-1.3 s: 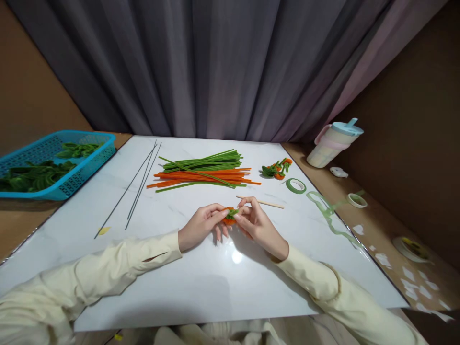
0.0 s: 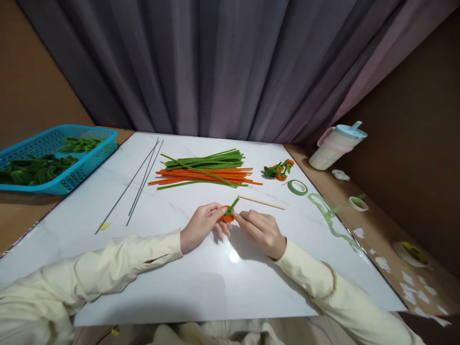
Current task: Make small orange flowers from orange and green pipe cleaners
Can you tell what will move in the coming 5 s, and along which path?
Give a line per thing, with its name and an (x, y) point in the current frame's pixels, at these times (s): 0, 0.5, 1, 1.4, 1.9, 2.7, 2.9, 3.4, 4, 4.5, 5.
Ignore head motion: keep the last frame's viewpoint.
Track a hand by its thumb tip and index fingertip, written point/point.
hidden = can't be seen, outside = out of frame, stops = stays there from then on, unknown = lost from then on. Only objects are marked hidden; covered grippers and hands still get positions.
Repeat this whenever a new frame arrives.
orange pipe-cleaner flower with green stem: (228, 215) (228, 214) (229, 213) (231, 210) (230, 210) (230, 199) (235, 183) (235, 167) (236, 173) (238, 178) (233, 192)
left hand: (233, 206)/(229, 216) (231, 206)/(229, 215) (231, 207)/(229, 213) (229, 208)/(230, 208) (228, 212)/(229, 207) (233, 206)/(238, 193) (237, 192)/(247, 175) (239, 179)/(242, 157) (238, 181)/(238, 164) (237, 180)/(240, 170) (238, 192)/(239, 189)
right hand: (242, 222)/(233, 217) (241, 217)/(232, 217) (244, 218)/(235, 216) (242, 214)/(245, 220) (238, 213)/(235, 218) (252, 204)/(248, 198) (250, 189)/(244, 184) (254, 175)/(250, 171) (252, 177)/(246, 177) (254, 179)/(244, 182) (248, 190)/(241, 194)

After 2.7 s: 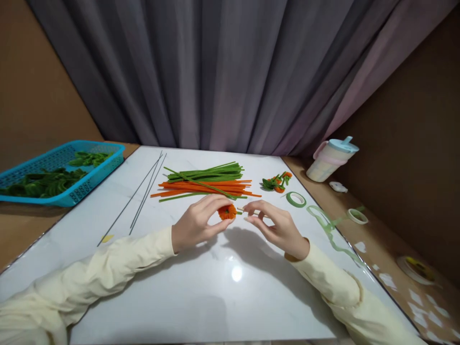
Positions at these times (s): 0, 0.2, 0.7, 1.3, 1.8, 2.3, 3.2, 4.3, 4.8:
orange pipe-cleaner flower with green stem: (227, 212) (231, 197) (230, 183) (231, 187) (233, 192) (229, 205) (239, 196) (239, 200) (239, 207)
left hand: (230, 219)/(234, 206) (233, 205)/(242, 189) (234, 193)/(237, 173) (233, 195)/(233, 179) (232, 195)/(235, 185) (233, 205)/(235, 202) (224, 198)/(230, 192) (224, 195)/(228, 201) (225, 205)/(234, 213)
right hand: (248, 216)/(245, 211) (245, 202)/(240, 197) (247, 190)/(243, 186) (246, 191)/(241, 191) (248, 193)/(239, 196) (243, 203)/(236, 207) (259, 192)/(252, 199) (258, 194)/(249, 203) (267, 212)/(247, 219)

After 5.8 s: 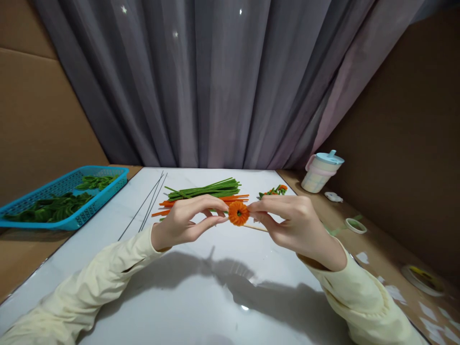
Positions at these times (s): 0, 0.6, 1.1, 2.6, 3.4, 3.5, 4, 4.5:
left hand: (223, 219)/(230, 212) (226, 219)/(230, 218) (224, 218)/(228, 212) (226, 215)/(232, 216) (224, 215)/(228, 215) (227, 213)/(228, 210) (233, 226)/(237, 218) (232, 221)/(234, 216)
right hand: (257, 207)/(250, 218) (257, 210)/(247, 223) (261, 207)/(248, 219) (258, 204)/(249, 215) (259, 208)/(247, 221) (259, 209)/(245, 221) (259, 214)/(245, 227) (249, 214)/(242, 218)

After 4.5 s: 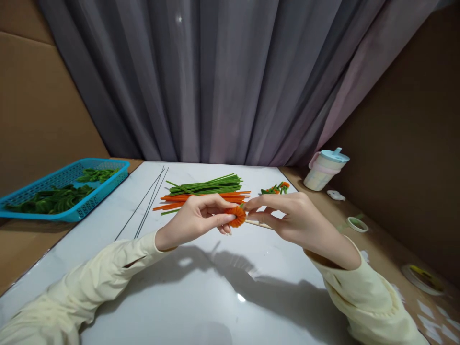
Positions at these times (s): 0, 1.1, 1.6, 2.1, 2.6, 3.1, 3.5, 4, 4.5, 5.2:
orange pipe-cleaner flower with green stem: (237, 216) (235, 214) (234, 215) (234, 209) (235, 206) (235, 207) (231, 207) (230, 211) (227, 208) (227, 214)
left hand: (236, 217)/(237, 211) (235, 215)/(236, 211) (235, 208)/(233, 208) (230, 198)/(234, 208) (231, 203)/(235, 203) (227, 214)/(236, 200) (227, 211)/(235, 208) (228, 215)/(231, 212) (226, 211)/(228, 211) (224, 214)/(224, 219)
right hand: (253, 210)/(246, 213) (238, 208)/(246, 221) (240, 204)/(246, 218) (237, 216)/(234, 205) (239, 212)/(237, 204) (239, 216)/(229, 207) (240, 211)/(232, 200) (238, 212)/(232, 213) (234, 209)/(227, 208) (226, 209)/(226, 215)

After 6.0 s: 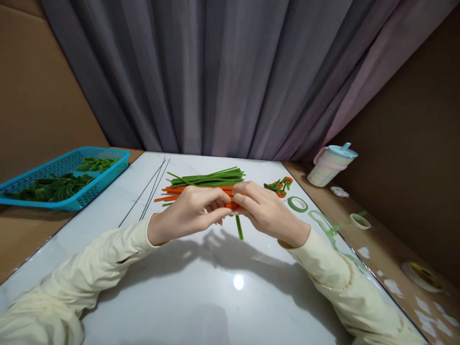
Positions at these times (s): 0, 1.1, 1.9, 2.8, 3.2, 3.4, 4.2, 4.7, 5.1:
orange pipe-cleaner flower with green stem: (234, 204) (229, 230) (230, 235) (233, 234) (236, 231) (232, 228) (226, 211) stops
left hand: (230, 209)/(232, 210) (219, 236)/(227, 232) (226, 244)/(235, 230) (229, 240)/(237, 230) (229, 233)/(235, 217) (230, 216)/(232, 217) (226, 206)/(226, 211) (227, 208)/(225, 212) (228, 220)/(227, 211)
right hand: (234, 206)/(233, 204) (239, 214)/(237, 242) (229, 236)/(234, 248) (233, 235)/(236, 248) (235, 229)/(235, 245) (231, 225)/(233, 239) (233, 204)/(234, 208) (235, 209)/(230, 210) (236, 210)/(231, 210)

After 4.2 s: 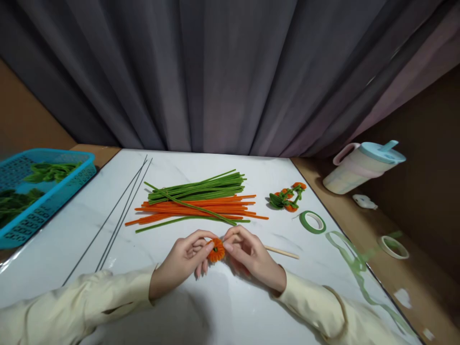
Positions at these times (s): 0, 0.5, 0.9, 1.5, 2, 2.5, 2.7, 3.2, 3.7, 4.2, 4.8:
orange pipe-cleaner flower with green stem: (216, 250) (216, 251) (216, 250) (217, 254) (226, 241) (224, 244) (224, 244) (223, 243) (222, 247) (219, 249) (219, 251)
left hand: (216, 245)/(217, 242) (217, 246)/(216, 244) (220, 261)/(219, 242) (217, 262)/(221, 249) (208, 247)/(210, 237) (211, 250)/(213, 242) (211, 249)/(212, 243) (212, 245)/(215, 249) (216, 248)/(213, 251) (209, 244)/(211, 251) (207, 245)/(210, 251)
right hand: (226, 244)/(228, 244) (228, 248)/(222, 248) (230, 247)/(223, 247) (236, 256)/(222, 256) (241, 248)/(231, 248) (238, 250)/(230, 250) (239, 250)/(230, 250) (240, 251)/(229, 250) (241, 254)/(228, 253) (235, 255)/(228, 258) (234, 255)/(225, 253)

